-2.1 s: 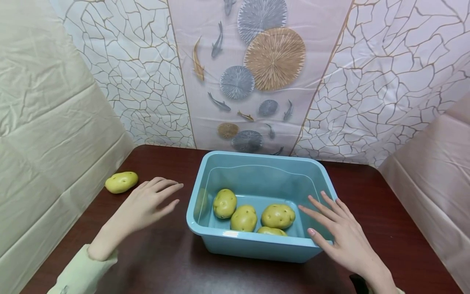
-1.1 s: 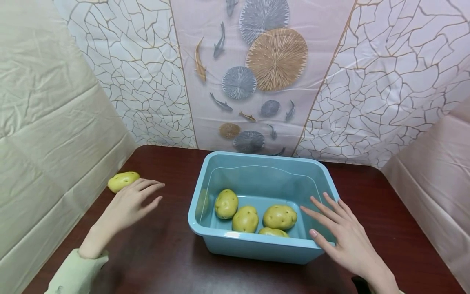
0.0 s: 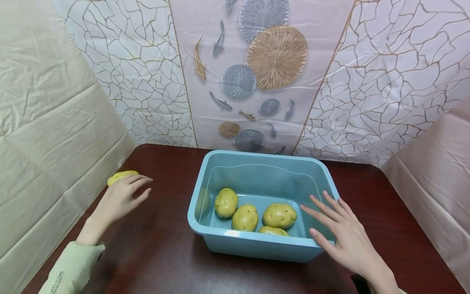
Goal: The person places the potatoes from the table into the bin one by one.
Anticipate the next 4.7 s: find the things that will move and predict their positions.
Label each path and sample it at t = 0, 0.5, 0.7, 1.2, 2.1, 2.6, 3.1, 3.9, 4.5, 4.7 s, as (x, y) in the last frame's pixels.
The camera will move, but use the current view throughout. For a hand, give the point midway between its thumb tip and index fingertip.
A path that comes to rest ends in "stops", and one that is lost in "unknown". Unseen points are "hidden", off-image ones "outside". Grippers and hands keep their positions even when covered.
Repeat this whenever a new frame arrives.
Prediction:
left hand: (156, 185) (153, 182) (151, 181) (146, 179) (138, 180) (137, 179) (137, 179) (141, 174) stops

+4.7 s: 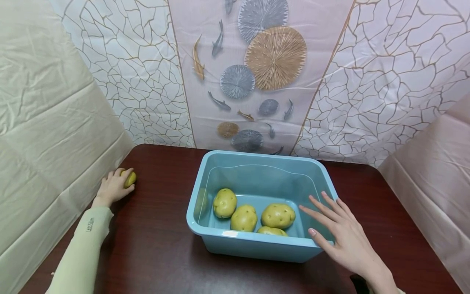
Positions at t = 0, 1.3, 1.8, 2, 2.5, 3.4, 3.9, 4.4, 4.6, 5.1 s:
yellow potato: (122, 180) (121, 179) (122, 179) (123, 178) (128, 177) (142, 174) (144, 175) (145, 176) (146, 176) (153, 177)
left hand: (140, 176) (139, 177) (139, 176) (140, 176) (144, 174) (158, 173) (160, 175) (160, 175) (162, 175) (168, 177)

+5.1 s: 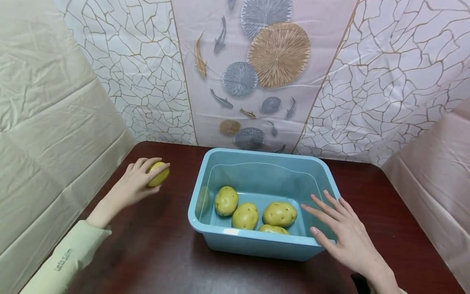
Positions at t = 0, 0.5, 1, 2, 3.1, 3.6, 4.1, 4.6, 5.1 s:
yellow potato: (155, 175) (158, 177) (163, 180) (173, 177) (193, 179) (203, 179) (214, 180) (227, 180) (238, 178)
left hand: (170, 175) (173, 177) (177, 181) (187, 179) (208, 184) (218, 186) (227, 187) (239, 188) (251, 187)

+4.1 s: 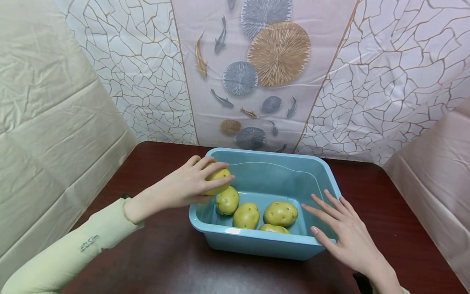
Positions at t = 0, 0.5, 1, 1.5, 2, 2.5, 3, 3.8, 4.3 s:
yellow potato: (214, 180) (227, 179) (239, 178) (249, 179) (252, 180) (254, 184) (255, 186) (255, 188) (252, 197)
left hand: (228, 187) (239, 188) (251, 186) (260, 186) (263, 186) (264, 192) (265, 194) stops

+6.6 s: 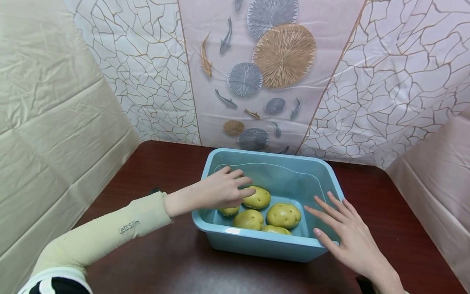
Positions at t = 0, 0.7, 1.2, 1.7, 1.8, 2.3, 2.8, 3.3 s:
left hand: (252, 195) (241, 195) (234, 196) (226, 195) (223, 195) (211, 194) (199, 193) (191, 190)
right hand: (311, 218) (312, 219) (312, 218) (313, 219) (313, 218) (316, 219) (323, 218) (332, 218)

